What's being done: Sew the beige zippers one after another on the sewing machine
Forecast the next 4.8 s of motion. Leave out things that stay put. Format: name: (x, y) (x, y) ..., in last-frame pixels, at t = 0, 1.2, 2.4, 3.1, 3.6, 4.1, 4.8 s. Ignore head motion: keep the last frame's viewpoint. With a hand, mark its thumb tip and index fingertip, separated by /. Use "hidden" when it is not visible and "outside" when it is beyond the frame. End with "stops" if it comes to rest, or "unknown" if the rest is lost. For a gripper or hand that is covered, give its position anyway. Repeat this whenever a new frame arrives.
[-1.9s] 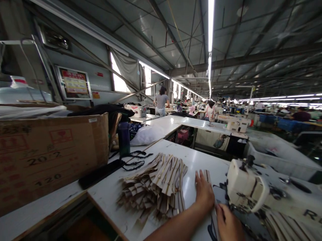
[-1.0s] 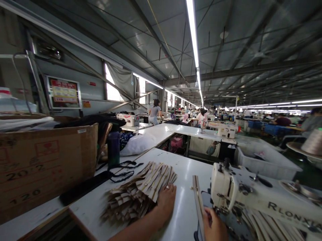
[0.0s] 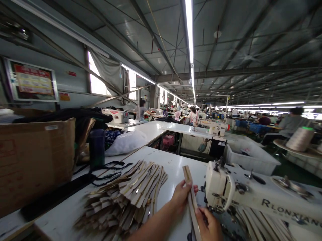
beige zipper: (192, 201) (203, 215) (206, 212) (208, 222) (208, 224) (209, 224) (213, 226)
left hand: (193, 183)/(193, 183) (204, 214)/(209, 214) unknown
right hand: (199, 209)/(195, 211) (216, 233)/(208, 227) (219, 236)/(210, 223) (218, 240)/(210, 224) (217, 240)/(210, 228) outside/(210, 230) outside

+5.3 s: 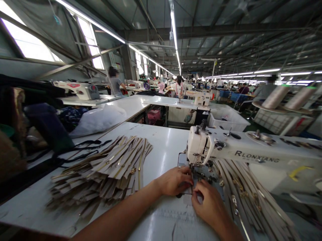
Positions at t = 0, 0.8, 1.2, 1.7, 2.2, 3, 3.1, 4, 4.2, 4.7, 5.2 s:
beige zipper: (193, 179) (193, 177) (192, 174) (190, 172) (189, 169) (182, 183) (181, 187) (201, 205) (195, 204) stops
left hand: (189, 187)/(194, 187) (191, 188)/(192, 184) (190, 179)/(191, 180) (188, 175)/(192, 172) (187, 176)/(190, 170) (183, 216)/(191, 207) (179, 203)/(186, 201) (206, 198)/(199, 195) (197, 183)/(189, 186) (191, 180)/(192, 181) (190, 182)/(192, 185)
right hand: (197, 193)/(195, 195) (197, 188)/(194, 191) (196, 184)/(192, 183) (196, 185)/(192, 177) (196, 187)/(191, 181) (203, 181)/(198, 182) (205, 179)/(200, 180) (208, 177)/(202, 180) (203, 179)/(198, 185) (197, 184)/(193, 181) (197, 185)/(194, 179)

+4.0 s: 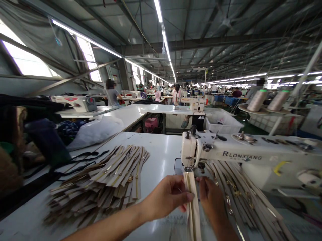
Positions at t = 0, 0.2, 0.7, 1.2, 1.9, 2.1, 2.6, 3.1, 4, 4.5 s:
beige zipper: (192, 204) (191, 207) (192, 205) (193, 207) (192, 210) (192, 210) (192, 211) (190, 208) (190, 211) (190, 212)
left hand: (197, 196)/(191, 195) (191, 185)/(185, 189) (187, 183)/(188, 184) (187, 186)/(188, 189) (188, 188)/(190, 186) (188, 187)/(190, 187) (188, 187)/(190, 186) (188, 184)/(189, 185) (186, 183)/(188, 183) (186, 183)/(191, 183)
right hand: (202, 179)/(197, 183) (197, 181)/(195, 188) (193, 187)/(190, 185) (193, 188)/(190, 183) (193, 188)/(190, 187) (194, 188)/(190, 187) (193, 189)/(190, 189) (192, 187)/(188, 186) stops

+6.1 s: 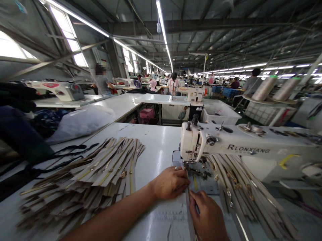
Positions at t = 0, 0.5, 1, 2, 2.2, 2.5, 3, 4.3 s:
beige zipper: (190, 209) (190, 207) (188, 203) (186, 193) (186, 192) (183, 195) (180, 191) hidden
left hand: (186, 186)/(191, 186) (186, 186)/(191, 185) (185, 183)/(187, 182) (183, 179)/(186, 180) (183, 179)/(185, 180) (181, 179)/(181, 182) (175, 198)/(180, 192) (150, 168)/(148, 170)
right hand: (194, 198)/(190, 194) (195, 199)/(190, 194) (192, 188)/(186, 186) (189, 180)/(185, 174) (189, 180)/(185, 175) (187, 183)/(182, 179) (187, 184)/(180, 178) (192, 181)/(186, 174)

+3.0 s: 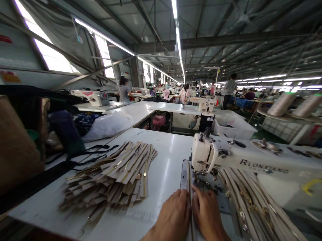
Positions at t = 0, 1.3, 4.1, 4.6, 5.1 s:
left hand: (185, 207)/(190, 202) (165, 173)/(162, 175) unknown
right hand: (197, 195)/(190, 188) (203, 193)/(196, 184) unknown

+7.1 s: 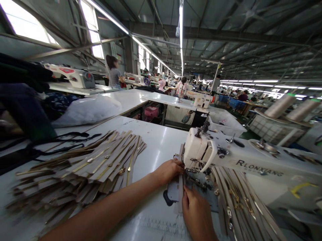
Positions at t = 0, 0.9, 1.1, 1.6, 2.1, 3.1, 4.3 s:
beige zipper: (182, 179) (182, 181) (182, 181) (182, 183) (185, 181) (185, 190) (186, 188)
left hand: (183, 172)/(182, 178) (185, 169)/(185, 174) (185, 169)/(186, 174) (183, 182)/(184, 177) (181, 191)/(181, 184) (179, 196)/(188, 199) (180, 197)/(188, 199)
right hand: (189, 194)/(182, 187) (189, 191)/(184, 184) (189, 191)/(184, 184) (189, 194)/(184, 186) (190, 197)/(186, 192) (193, 203)/(190, 208) (191, 202)/(191, 214)

